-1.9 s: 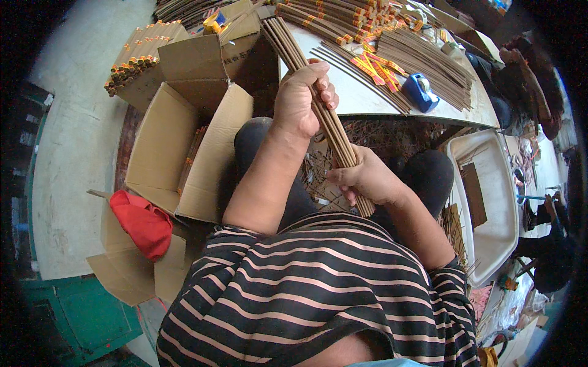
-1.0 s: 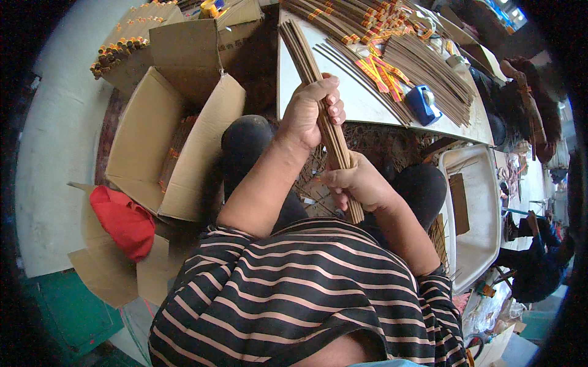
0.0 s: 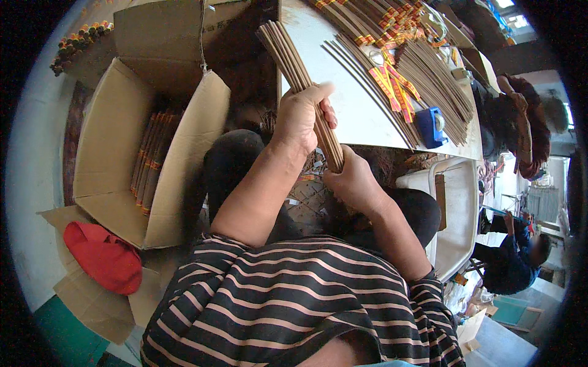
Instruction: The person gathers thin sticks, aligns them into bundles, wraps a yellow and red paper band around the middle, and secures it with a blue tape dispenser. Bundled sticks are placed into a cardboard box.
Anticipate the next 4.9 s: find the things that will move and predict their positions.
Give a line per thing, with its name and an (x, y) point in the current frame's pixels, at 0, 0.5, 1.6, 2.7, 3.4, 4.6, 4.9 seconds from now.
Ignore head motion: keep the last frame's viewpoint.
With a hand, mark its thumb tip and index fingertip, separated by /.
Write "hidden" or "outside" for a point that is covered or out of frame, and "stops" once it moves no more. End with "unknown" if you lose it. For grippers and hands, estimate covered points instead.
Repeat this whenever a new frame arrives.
bundle of thin brown sticks: (317, 115) (308, 114) (322, 120) (306, 107) (279, 98) (308, 105) (302, 104)
single thin brown stick: hidden hidden hidden (319, 109) (367, 84) hidden hidden
left hand: (329, 83)/(321, 96) (321, 80)/(311, 96) (334, 91)/(328, 107) (295, 70)/(305, 85) (261, 60)/(259, 76) (322, 83)/(317, 103) (314, 80)/(312, 93)
right hand: (323, 177)/(330, 165) (313, 178)/(320, 170) (325, 180)/(331, 164) (364, 160)/(365, 151) (391, 126)/(392, 125) (313, 159)/(326, 148) (329, 151)/(332, 142)

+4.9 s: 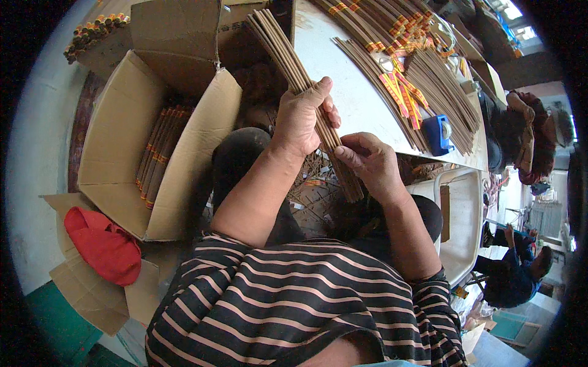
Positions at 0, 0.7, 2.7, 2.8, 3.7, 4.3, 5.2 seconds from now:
bundle of thin brown sticks: (314, 104) (293, 96) (308, 93) (309, 93) (314, 97) (316, 100) (310, 104)
single thin brown stick: hidden (326, 112) (372, 92) stops
left hand: (327, 81)/(324, 94) (279, 57)/(285, 73) (325, 75)/(326, 92) (325, 76)/(327, 93) (326, 76)/(328, 94) (326, 75)/(327, 92) (311, 69)/(324, 81)
right hand: (338, 152)/(342, 144) (376, 164)/(380, 160) (330, 149)/(343, 139) (331, 149)/(343, 139) (330, 150)/(342, 146) (333, 148)/(342, 145) (343, 135)/(342, 133)

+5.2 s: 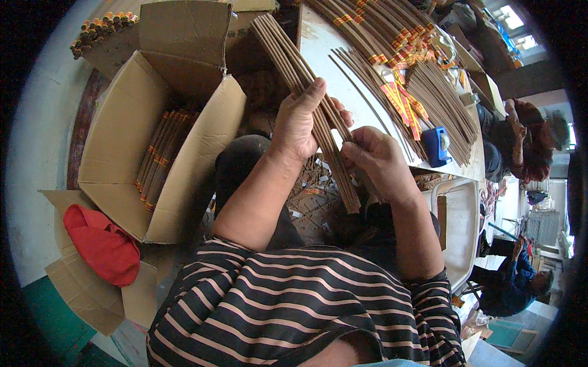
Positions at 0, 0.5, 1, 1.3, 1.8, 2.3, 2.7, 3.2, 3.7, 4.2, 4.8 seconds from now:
bundle of thin brown sticks: (314, 115) (310, 114) (313, 116) (311, 113) (309, 115) (315, 120) (315, 125) (321, 128) (320, 128) (326, 133) (331, 132)
small bunch of brown sticks: (329, 110) (371, 92) (380, 95) (387, 98) (387, 98) hidden hidden hidden hidden hidden hidden
left hand: (317, 81)/(328, 92) (307, 77)/(309, 94) (312, 77)/(312, 97) (313, 79)/(317, 100) (310, 80)/(311, 103) (324, 84)/(319, 98) (320, 80)/(315, 101) (326, 81)/(319, 103) (327, 78)/(319, 101) (333, 84)/(321, 106) (339, 89)/(332, 110)
right hand: (345, 145)/(344, 144) (373, 124)/(372, 126) (389, 118)/(396, 109) (339, 165)/(349, 158) (341, 159)/(343, 153) (316, 176)/(326, 171) (321, 175)/(329, 172) (324, 181)/(333, 178) (322, 181)/(329, 180) (319, 185)/(327, 187) (326, 186)/(333, 187)

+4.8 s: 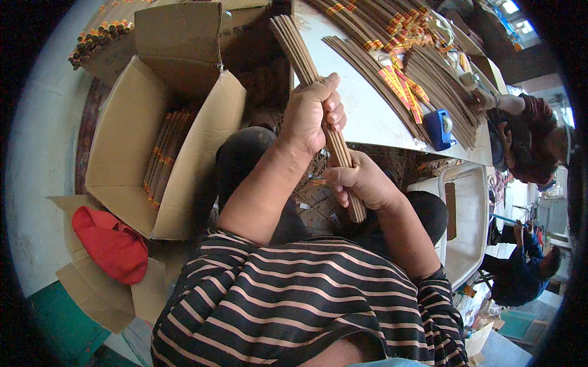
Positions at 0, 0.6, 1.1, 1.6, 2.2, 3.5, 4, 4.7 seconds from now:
bundle of thin brown sticks: (326, 117) (319, 113) (315, 106) (310, 109) (308, 112) (323, 108) (326, 127) (319, 121)
left hand: (330, 74)/(325, 95) (325, 70)/(316, 95) (322, 73)/(318, 93) (310, 62)/(306, 86) (299, 62)/(292, 84) (322, 69)/(325, 93) (317, 66)/(322, 85) (317, 66)/(314, 86)
right hand: (325, 172)/(333, 173) (323, 169)/(328, 163) (330, 160)/(343, 155) (327, 161)/(338, 156) (334, 161)/(345, 160) (326, 168)/(330, 171) (323, 176)/(328, 175) (321, 180)/(328, 176)

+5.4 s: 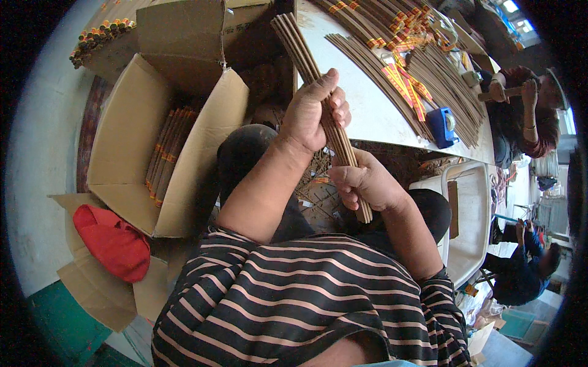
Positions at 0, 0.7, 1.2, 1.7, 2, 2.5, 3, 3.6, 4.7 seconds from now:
bundle of thin brown sticks: (329, 117) (322, 101) (289, 94) (306, 99) (311, 100) (312, 113) stops
single thin brown stick: hidden hidden hidden hidden hidden (367, 87) (367, 87) (367, 87) (354, 90)
left hand: (328, 67)/(325, 91) (329, 69)/(329, 92) (259, 48)/(270, 68) (292, 49)/(292, 75) (308, 58)/(306, 84) (301, 55)/(298, 80) (305, 56)/(299, 81) (310, 58)/(312, 80) (296, 59)/(307, 83)
right hand: (331, 171)/(336, 171) (340, 153)/(351, 150) (382, 175)/(383, 165) (394, 107)/(398, 103) (344, 124)/(348, 126) (319, 168)/(325, 163) (322, 170)/(328, 169) (318, 163)/(328, 165) (372, 137)/(372, 123)

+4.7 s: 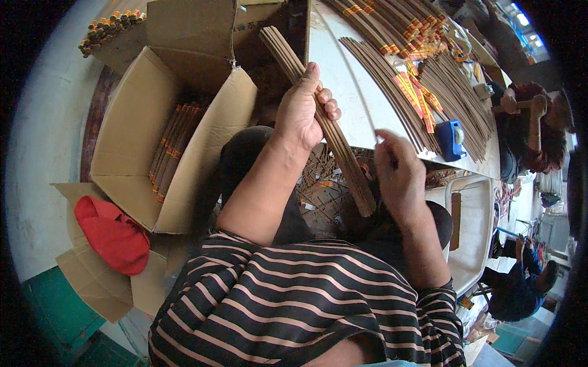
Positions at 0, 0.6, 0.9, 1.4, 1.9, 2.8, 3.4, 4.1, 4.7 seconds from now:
bundle of thin brown sticks: (323, 119) (326, 116) (326, 116) (317, 97) (385, 48) (340, 107) (383, 54) (389, 63) (370, 46)
single thin brown stick: (364, 99) (322, 92) hidden hidden hidden hidden hidden hidden hidden
left hand: (306, 62)/(316, 88) (304, 63)/(317, 86) (307, 63)/(320, 87) (331, 63)/(317, 80) (403, 61)/(394, 64) (333, 41)/(340, 66) (453, 47)/(429, 48) (422, 77)/(409, 86) (418, 61)/(401, 58)
right hand: (379, 148)/(380, 134) (353, 173)/(351, 139) (353, 179)/(347, 142) (377, 163)/(376, 142) (404, 175)/(403, 165) (338, 167)/(346, 162) (349, 115)/(360, 113) (351, 103)/(355, 86) (347, 110)/(351, 106)

